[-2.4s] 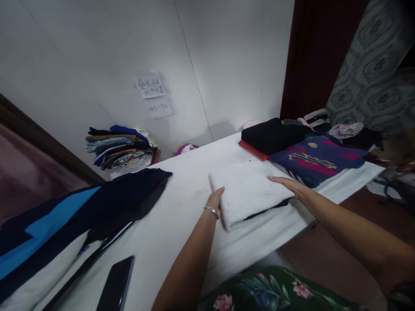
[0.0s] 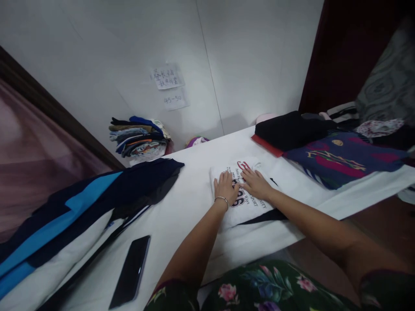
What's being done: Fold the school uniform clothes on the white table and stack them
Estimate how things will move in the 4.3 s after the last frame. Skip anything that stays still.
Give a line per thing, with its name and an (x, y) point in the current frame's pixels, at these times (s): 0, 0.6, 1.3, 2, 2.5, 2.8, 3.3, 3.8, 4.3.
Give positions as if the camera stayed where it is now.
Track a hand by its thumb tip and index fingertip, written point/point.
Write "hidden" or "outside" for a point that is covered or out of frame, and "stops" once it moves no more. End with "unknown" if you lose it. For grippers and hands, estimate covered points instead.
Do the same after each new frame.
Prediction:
left hand: (238, 183)/(233, 173) (249, 156)/(249, 154) (259, 156)/(256, 157) (249, 166)/(244, 159) (242, 164)/(238, 157) (246, 191)/(238, 178) (243, 194)/(235, 180) (216, 195)/(216, 190) (216, 201)/(218, 184)
right hand: (240, 184)/(239, 174) (273, 189)/(273, 182) (277, 198)/(272, 192) (260, 203)/(256, 186) (256, 199)/(252, 184) (242, 168)/(242, 157) (248, 167)/(251, 162) (269, 176)/(267, 172) (283, 192)/(273, 179)

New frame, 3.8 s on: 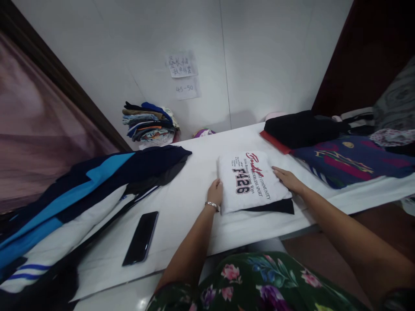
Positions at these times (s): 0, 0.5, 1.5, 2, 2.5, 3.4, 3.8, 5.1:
white printed sweatshirt with black sleeves: (253, 182) (252, 183) (249, 168) (246, 184) (246, 184) (246, 183) (234, 179) (216, 181)
left hand: (220, 183)/(220, 179) (220, 189)/(223, 174) (219, 144)/(220, 144) (219, 169)/(222, 174) (220, 170)/(219, 174) (237, 145)/(236, 150) (212, 152)/(211, 150) unknown
right hand: (273, 171)/(271, 168) (285, 187)/(277, 174) (276, 133)/(270, 140) (266, 163)/(266, 170) (261, 164)/(265, 167) (235, 153)/(231, 147) (243, 145)/(240, 140) (192, 186)/(188, 176)

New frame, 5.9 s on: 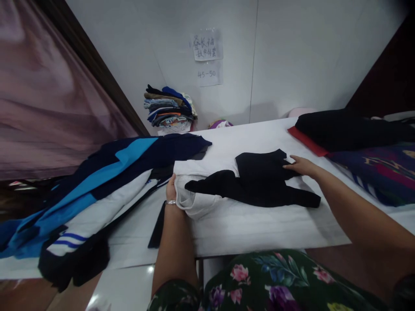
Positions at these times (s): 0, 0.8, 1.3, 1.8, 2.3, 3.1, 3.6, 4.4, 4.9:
right hand: (283, 164)/(288, 156) (213, 174)/(210, 173) (190, 188)/(193, 190) (221, 197)/(209, 192) (202, 191)/(197, 187) (203, 202)/(200, 193) (203, 176)/(203, 173) (207, 166)/(211, 168) (204, 181)/(201, 175)

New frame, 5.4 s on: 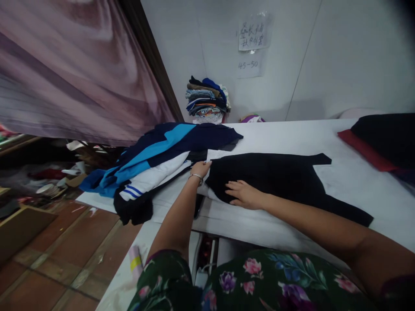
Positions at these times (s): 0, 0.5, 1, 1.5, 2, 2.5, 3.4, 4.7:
white printed sweatshirt with black sleeves: (269, 181) (269, 180) (267, 180) (272, 178) (312, 175) (318, 185) (315, 183) (304, 183)
left hand: (211, 162)/(208, 169) (214, 154)/(213, 158) (210, 160)/(207, 164) (229, 152)/(227, 151) unknown
right hand: (231, 204)/(224, 192) (229, 196)/(221, 188) (226, 198)/(223, 182) (232, 194)/(229, 176) (305, 181)/(297, 170) (356, 204)/(346, 202) (334, 167)/(337, 145) (341, 189)/(348, 180)

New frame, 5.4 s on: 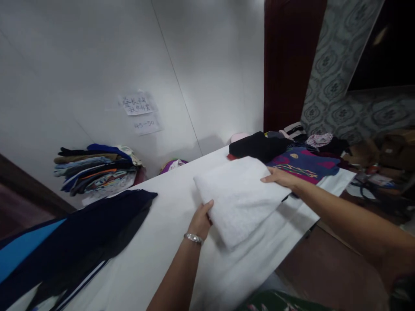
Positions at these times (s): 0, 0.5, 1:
white printed sweatshirt with black sleeves: (240, 195) (301, 150) hidden
left hand: (214, 200)/(214, 198) (276, 158)/(272, 159) (274, 177)/(271, 178)
right hand: (262, 181)/(254, 171) (316, 135)/(316, 125) unknown

